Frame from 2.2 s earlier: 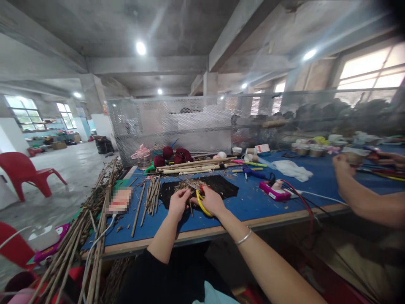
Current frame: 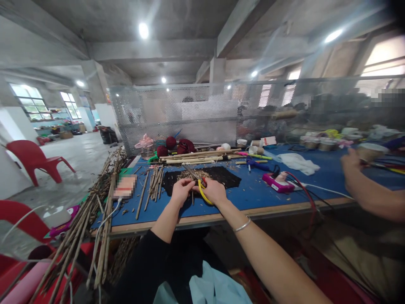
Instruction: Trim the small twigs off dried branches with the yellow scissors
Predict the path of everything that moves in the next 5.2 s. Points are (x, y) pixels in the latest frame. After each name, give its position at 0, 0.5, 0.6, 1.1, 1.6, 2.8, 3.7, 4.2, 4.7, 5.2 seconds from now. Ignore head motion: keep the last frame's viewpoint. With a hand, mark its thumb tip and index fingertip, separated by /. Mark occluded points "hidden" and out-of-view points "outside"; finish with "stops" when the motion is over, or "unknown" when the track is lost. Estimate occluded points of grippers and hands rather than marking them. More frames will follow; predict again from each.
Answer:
yellow-handled scissors: (201, 186) (201, 187) (200, 186) (200, 186) (202, 182) (207, 179) (207, 179) (202, 187) stops
right hand: (195, 187)/(204, 186) (195, 189)/(202, 182) (194, 189)/(202, 181) (195, 187)/(203, 184) (194, 183)/(203, 184) (197, 180)/(205, 187) (197, 178)/(204, 183) (195, 191)/(202, 186) (194, 191)/(203, 186) (196, 188)/(205, 189)

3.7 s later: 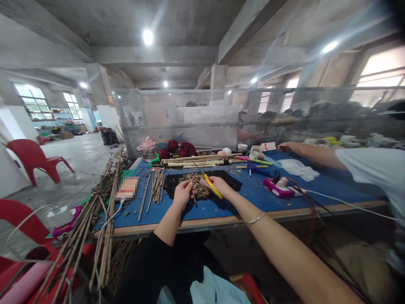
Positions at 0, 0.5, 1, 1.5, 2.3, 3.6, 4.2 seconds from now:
yellow-handled scissors: (209, 182) (204, 191) (204, 192) (205, 191) (205, 192) (206, 194) (207, 190)
left hand: (194, 181)/(194, 181) (197, 183)/(198, 184) (199, 184)/(200, 186) (198, 183)/(198, 184) (200, 187)/(200, 185) (199, 187)/(200, 187) (194, 182)/(195, 184)
right hand: (200, 182)/(206, 187) (197, 194)/(204, 189) (196, 194)/(205, 190) (198, 191)/(207, 193) (197, 194)/(205, 193) (198, 195)/(205, 195) (208, 193)/(208, 189)

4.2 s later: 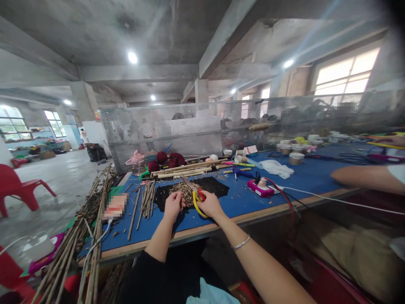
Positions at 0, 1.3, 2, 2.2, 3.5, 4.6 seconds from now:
left hand: (183, 191)/(184, 194) (187, 199)/(189, 197) stops
right hand: (197, 201)/(197, 197) (187, 203)/(193, 197) stops

